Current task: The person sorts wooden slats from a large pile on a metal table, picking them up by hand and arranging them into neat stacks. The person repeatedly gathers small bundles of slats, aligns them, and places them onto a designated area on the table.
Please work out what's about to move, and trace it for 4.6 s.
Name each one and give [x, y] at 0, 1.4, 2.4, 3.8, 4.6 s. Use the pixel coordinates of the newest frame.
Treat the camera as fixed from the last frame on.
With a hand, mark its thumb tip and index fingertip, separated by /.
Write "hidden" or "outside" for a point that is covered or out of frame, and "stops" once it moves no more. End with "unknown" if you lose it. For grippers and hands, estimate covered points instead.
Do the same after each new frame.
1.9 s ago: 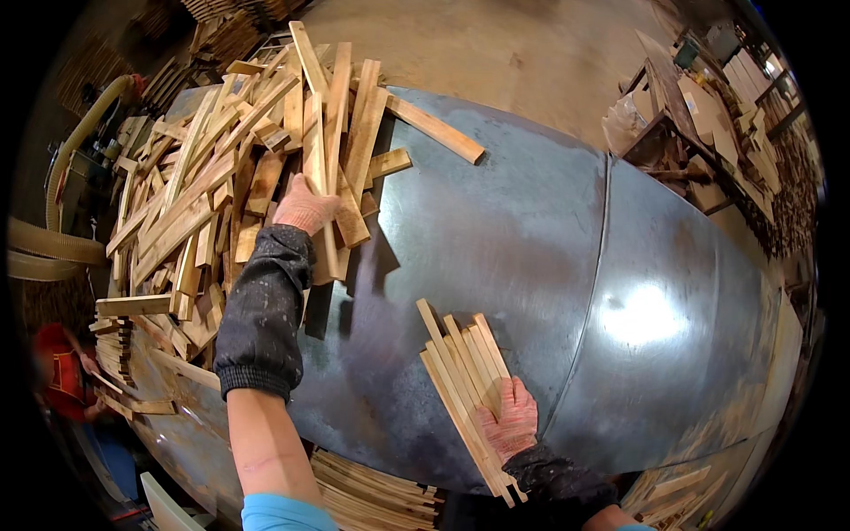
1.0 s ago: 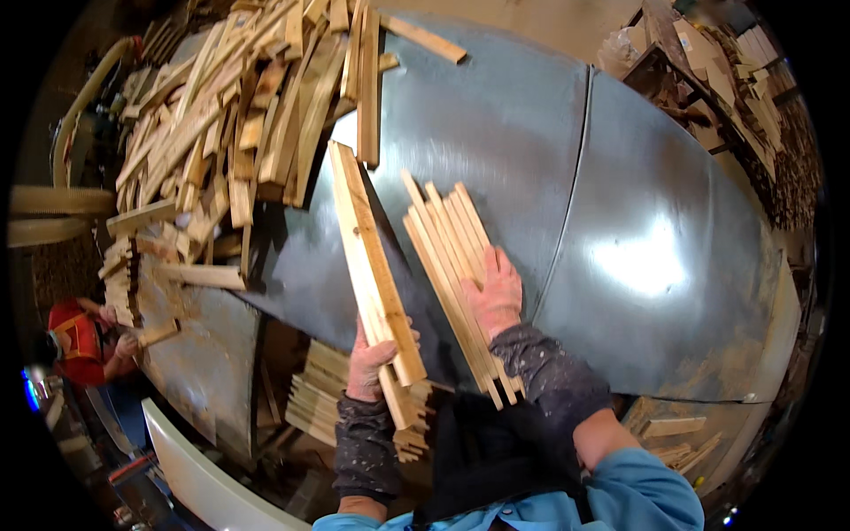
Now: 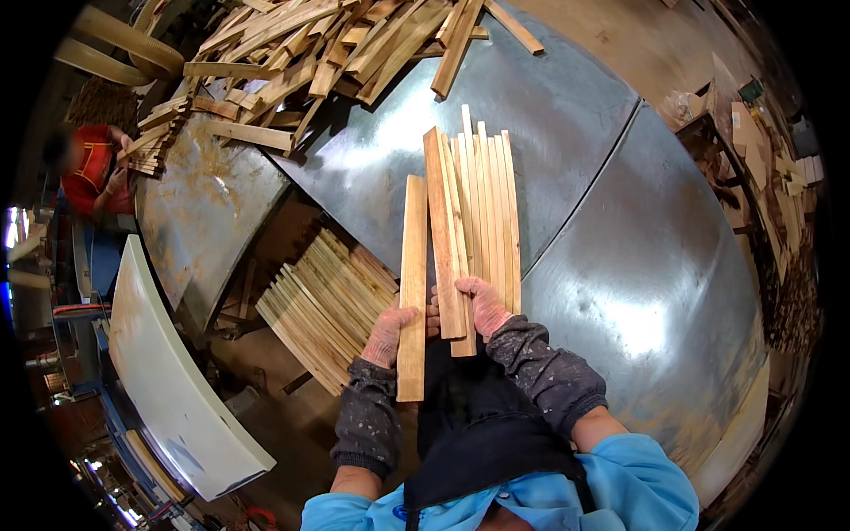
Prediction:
first bundle of wooden slats: [487, 223] [467, 246] outside [191, 465] [192, 462]
left hand: [418, 309]/[427, 291] [453, 267]/[433, 241] outside [185, 482]/[177, 472] [221, 501]/[197, 485]
right hand: [457, 283]/[436, 286] [487, 242]/[499, 235] [230, 523]/[188, 513] [178, 431]/[162, 426] [139, 411]/[136, 402]

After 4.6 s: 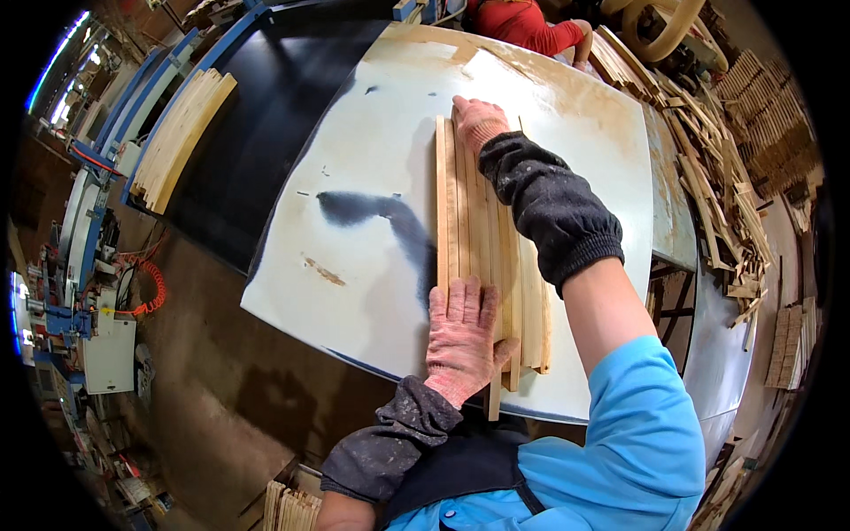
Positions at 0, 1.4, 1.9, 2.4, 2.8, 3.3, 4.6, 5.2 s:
first bundle of wooden slats: [489, 252] [490, 246] [487, 253] [487, 253] [487, 253] [486, 257] [463, 252] [248, 184]
long pale wooden slat: [442, 226] [365, 244] [365, 244] [365, 244] [365, 244] [365, 244] [365, 235] [175, 185]
long brown wooden slat: hidden hidden [504, 219] [549, 179] [590, 271] [572, 279] [513, 265] [309, 203]
left hand: [513, 341]/[489, 286] [522, 363]/[505, 315] [526, 353]/[500, 302] [539, 278]/[521, 221] [426, 290]/[404, 271] [448, 291]/[429, 267] [371, 269]/[370, 255] [194, 250]/[186, 224]
right hand: [458, 115]/[457, 106] [491, 123]/[492, 103] [488, 82]/[488, 63] [535, 151]/[533, 119] [582, 235]/[572, 227] [563, 231]/[561, 232] [488, 238]/[503, 215] [292, 174]/[316, 161]

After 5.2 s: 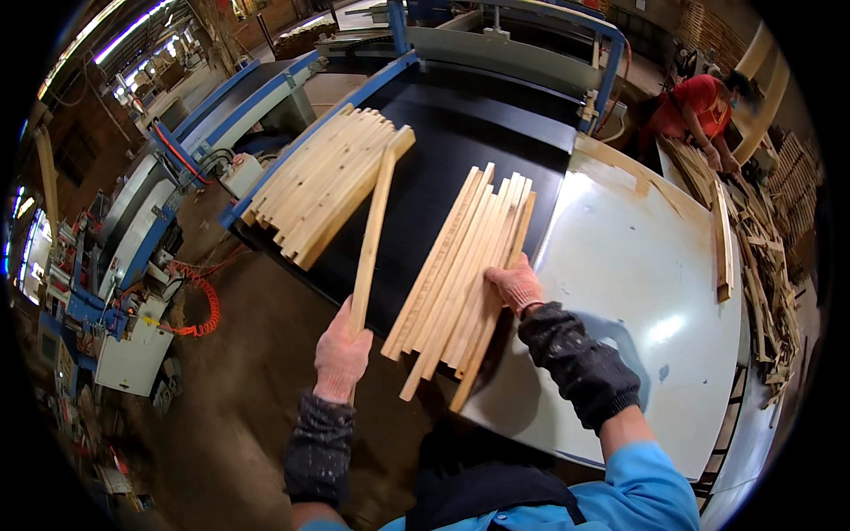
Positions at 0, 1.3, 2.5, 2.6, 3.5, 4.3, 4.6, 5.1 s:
first bundle of wooden slats: [461, 276] [393, 217] hidden hidden hidden hidden hidden hidden
long pale wooden slat: [371, 252] [597, 376] outside outside outside outside outside outside
long brown wooden slat: [498, 303] [601, 419] outside outside outside outside hidden hidden
left hand: [367, 333]/[353, 297] [509, 433]/[522, 394] outside outside outside outside outside [587, 504]/[586, 499]
right hand: [489, 270]/[507, 260] [626, 386]/[607, 381] outside outside outside outside outside outside

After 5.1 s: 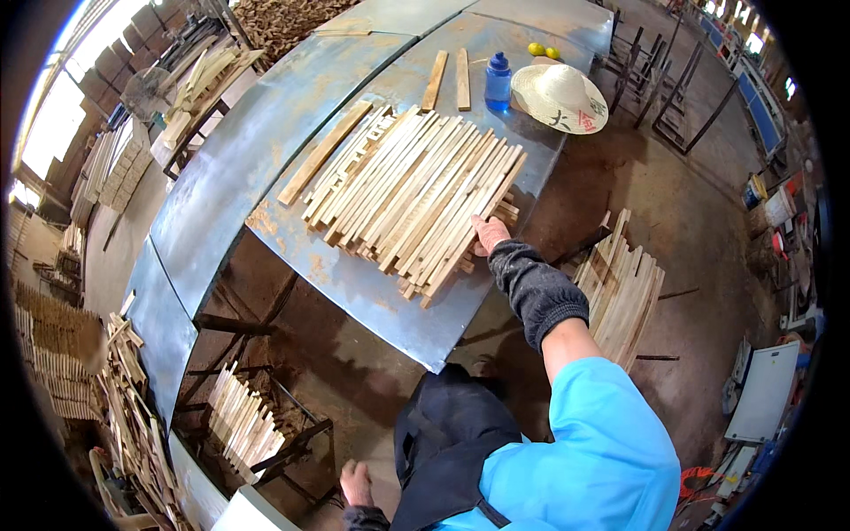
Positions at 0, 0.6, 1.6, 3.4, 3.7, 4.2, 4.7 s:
long pale wooden slat: [475, 223] [462, 234] hidden hidden hidden hidden hidden
wide tan wooden slat: hidden hidden hidden [123, 364] [132, 345] [154, 308] [153, 310]
left hand: [362, 466]/[365, 470] [372, 470]/[374, 471] [299, 424]/[303, 425] [131, 391]/[126, 396] [145, 356]/[148, 360] [133, 344]/[124, 355] [145, 339]/[150, 350]
right hand: [469, 218]/[475, 228] [443, 270]/[447, 254] [258, 326]/[265, 317] [175, 325]/[185, 329] [154, 337]/[162, 338] [157, 319]/[159, 319] [155, 320]/[158, 319]

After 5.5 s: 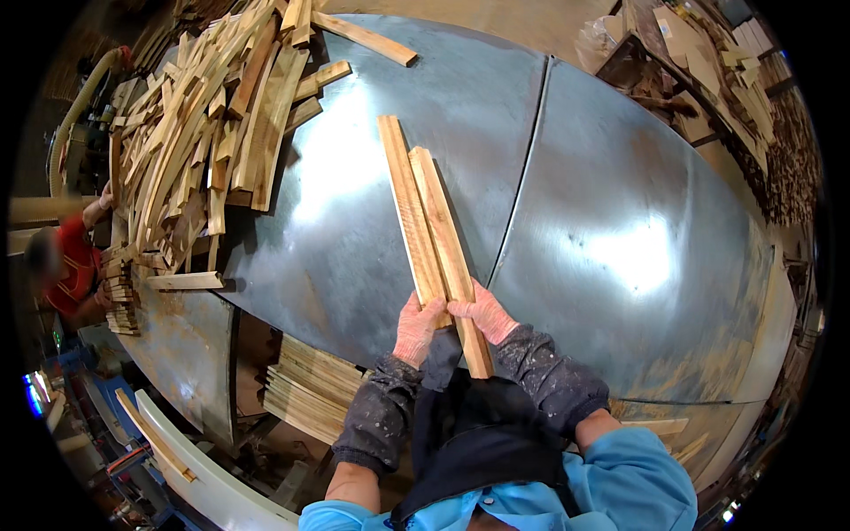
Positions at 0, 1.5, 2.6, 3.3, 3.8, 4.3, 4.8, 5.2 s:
second bundle of wooden slats: hidden [435, 230] [420, 209] [425, 206] [419, 209] [417, 220] [417, 220] [435, 227]
flat wooden slat: hidden hidden [270, 116] [286, 109] [330, 155] [402, 256] [435, 241] hidden
long yellowish wooden slat: hidden hidden [257, 123] [263, 120] [319, 195] [380, 281] [383, 272] [423, 250]
left hand: [440, 296]/[439, 285] [367, 263]/[361, 244] [264, 185]/[245, 186] [260, 169]/[272, 168] [338, 237]/[345, 229] [411, 353]/[414, 342] [429, 354]/[426, 353] [449, 342]/[442, 324]
right hand: [447, 306]/[448, 279] [436, 282]/[466, 249] [425, 266]/[451, 225] [430, 266]/[456, 225] [424, 263]/[451, 222] [420, 296]/[433, 271] [458, 309]/[462, 296] [466, 276]/[475, 252]

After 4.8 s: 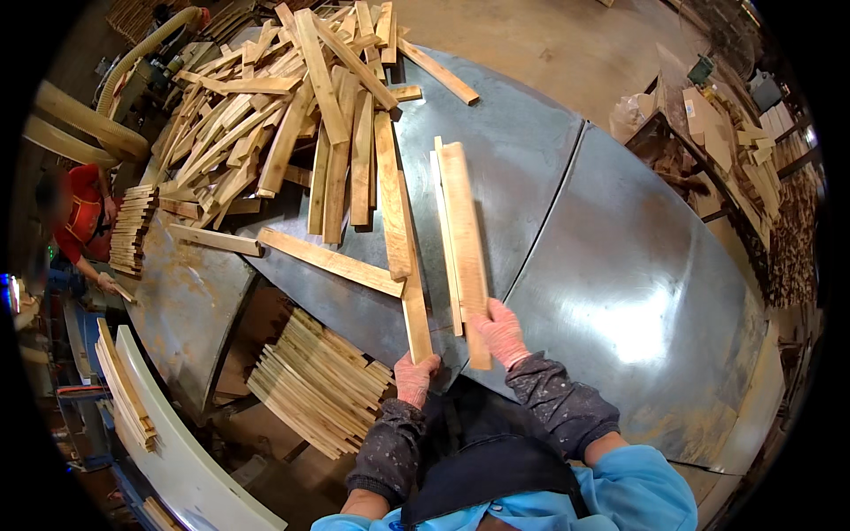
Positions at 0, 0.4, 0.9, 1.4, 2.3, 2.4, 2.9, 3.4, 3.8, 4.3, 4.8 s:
second bundle of wooden slats: [450, 239] [467, 243] stops
long yellowish wooden slat: [412, 272] [451, 262] hidden hidden hidden hidden hidden hidden hidden hidden hidden
orange-brown wooden slat: [392, 195] [392, 195] [413, 180] [452, 259] [478, 244] [478, 244] hidden hidden hidden hidden hidden
wide pale wooden slat: [331, 262] [331, 262] [361, 263] [366, 321] [422, 283] [421, 275] [439, 250] hidden hidden hidden hidden
dark golden wooden slat: hidden hidden hidden hidden [348, 188] [348, 188] [348, 188] [351, 193] [393, 245] [425, 231] [569, 304]
left hand: [437, 357]/[433, 356] [458, 350]/[453, 334] [418, 273]/[422, 277] [408, 378]/[405, 360] [429, 351]/[434, 333] [429, 343]/[432, 325] [450, 300]/[433, 289] [395, 236]/[391, 240] [418, 306]/[409, 301] [431, 316]/[419, 310] [424, 285]/[402, 267]
right hand: [475, 316]/[479, 307] [484, 293]/[495, 276] [431, 256]/[448, 223] [502, 319]/[472, 298] [494, 331]/[500, 301] [492, 332]/[499, 302] [488, 312]/[499, 292] [503, 302]/[520, 284] [493, 302]/[503, 286] [488, 295]/[503, 274] [571, 332]/[568, 316]

